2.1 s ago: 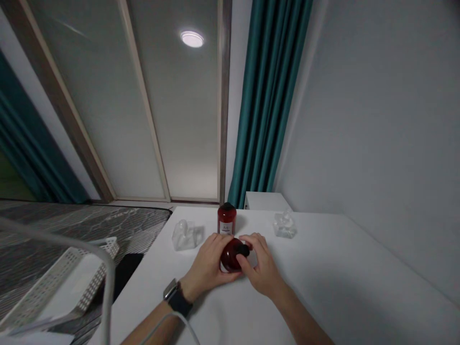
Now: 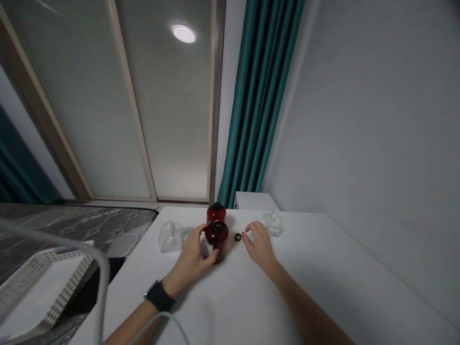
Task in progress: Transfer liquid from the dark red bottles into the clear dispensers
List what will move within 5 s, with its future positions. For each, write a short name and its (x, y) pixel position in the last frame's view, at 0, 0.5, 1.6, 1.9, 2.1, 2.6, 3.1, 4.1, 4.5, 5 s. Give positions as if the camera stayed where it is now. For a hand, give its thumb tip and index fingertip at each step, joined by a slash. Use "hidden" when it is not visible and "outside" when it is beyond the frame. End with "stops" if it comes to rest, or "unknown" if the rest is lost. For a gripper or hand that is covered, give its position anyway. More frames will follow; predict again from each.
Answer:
clear square dispenser bottle: (272, 226) (271, 224) (219, 279) stops
white dispenser pump with tube: (273, 217) (272, 216) (216, 264) (218, 263) stops
left hand: (212, 247)/(208, 225) (212, 246)/(209, 228) (212, 269)/(212, 260) (222, 283)/(221, 263) (220, 274)/(221, 270) (220, 272)/(221, 271) (222, 276)/(214, 270) (215, 298)/(214, 267) stops
right hand: (245, 233)/(245, 234) (266, 224)/(277, 219) (229, 298)/(222, 257) (228, 303)/(222, 252) (227, 302)/(226, 243) (226, 301)/(226, 241) (226, 302)/(226, 242) (227, 277)/(225, 239) (224, 275)/(225, 238) (223, 277)/(224, 237)

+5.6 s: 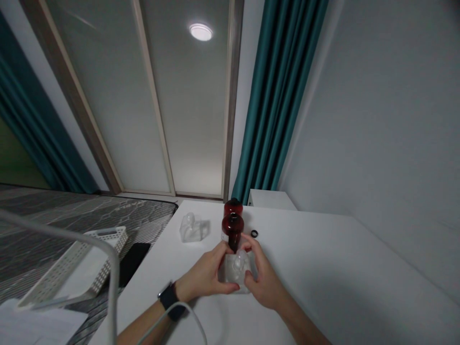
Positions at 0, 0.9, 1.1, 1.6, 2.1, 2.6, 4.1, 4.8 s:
white dispenser pump with tube: (240, 258) (240, 256) (242, 253) (255, 247) (258, 240) (258, 240) (266, 235) (277, 231)
right hand: (245, 274)/(241, 236) (244, 272)/(240, 237) (240, 265)/(241, 236) (253, 253)/(258, 232) (257, 240)/(263, 224) (257, 241)/(262, 224) (272, 231)/(273, 220) (273, 232)/(279, 222)

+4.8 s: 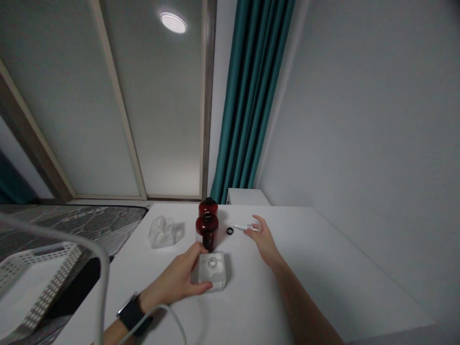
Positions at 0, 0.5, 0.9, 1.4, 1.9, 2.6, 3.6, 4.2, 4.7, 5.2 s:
dark red bottle: (207, 231) (207, 231) (207, 231) (207, 231) (207, 231) (207, 231) (204, 233) (198, 247) (196, 245) (198, 249)
clear square dispenser bottle: (212, 271) (211, 271) (212, 271) (212, 271) (212, 271) (211, 272) (222, 258) (225, 251) (224, 248) (230, 254)
white dispenser pump with tube: (249, 227) (248, 232) (246, 236) (247, 236) (248, 235) (243, 236) stops
left hand: (205, 284)/(206, 261) (205, 284)/(207, 260) (206, 285)/(207, 260) (206, 283)/(207, 260) (206, 284)/(207, 259) (199, 256)/(200, 250) (209, 238)/(203, 218) (204, 257)/(199, 228) (204, 259)/(198, 228) (202, 265)/(203, 234)
right hand: (246, 228)/(252, 218) (244, 232)/(246, 229) (244, 240)/(243, 232) (246, 239)/(245, 235) (246, 237)/(245, 231) (218, 272)/(215, 249) (220, 276)/(220, 244) (221, 267)/(225, 236) (219, 264)/(229, 230) (226, 267)/(233, 235)

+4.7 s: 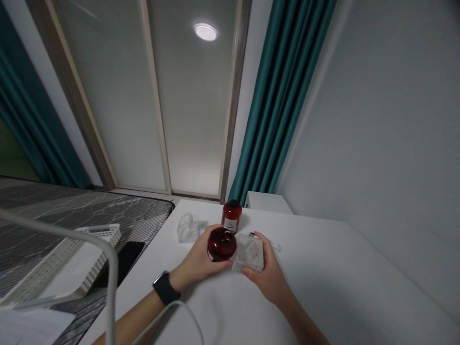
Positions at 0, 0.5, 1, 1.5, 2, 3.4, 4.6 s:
dark red bottle: (221, 245) (223, 250) (225, 254) (226, 255) (228, 254) (226, 250) (226, 249)
clear square dispenser bottle: (249, 253) (254, 260) (252, 262) (252, 264) (254, 262) (252, 249) (252, 247)
left hand: (230, 261)/(224, 228) (226, 266)/(229, 235) (228, 269)/(232, 240) (229, 267)/(233, 240) (230, 269)/(233, 240) (230, 261)/(225, 233) (235, 263)/(227, 233)
right hand: (243, 268)/(253, 235) (250, 273)/(257, 240) (250, 276)/(254, 241) (249, 277)/(255, 239) (249, 277)/(255, 234) (248, 264)/(245, 222) (247, 262)/(243, 219)

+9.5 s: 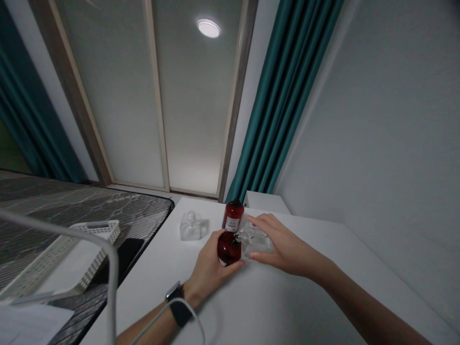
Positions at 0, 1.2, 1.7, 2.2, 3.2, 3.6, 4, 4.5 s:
right hand: (250, 255)/(241, 218) (250, 255)/(241, 215) (251, 255)/(241, 215) (250, 255)/(240, 216) (253, 255)/(246, 226) stops

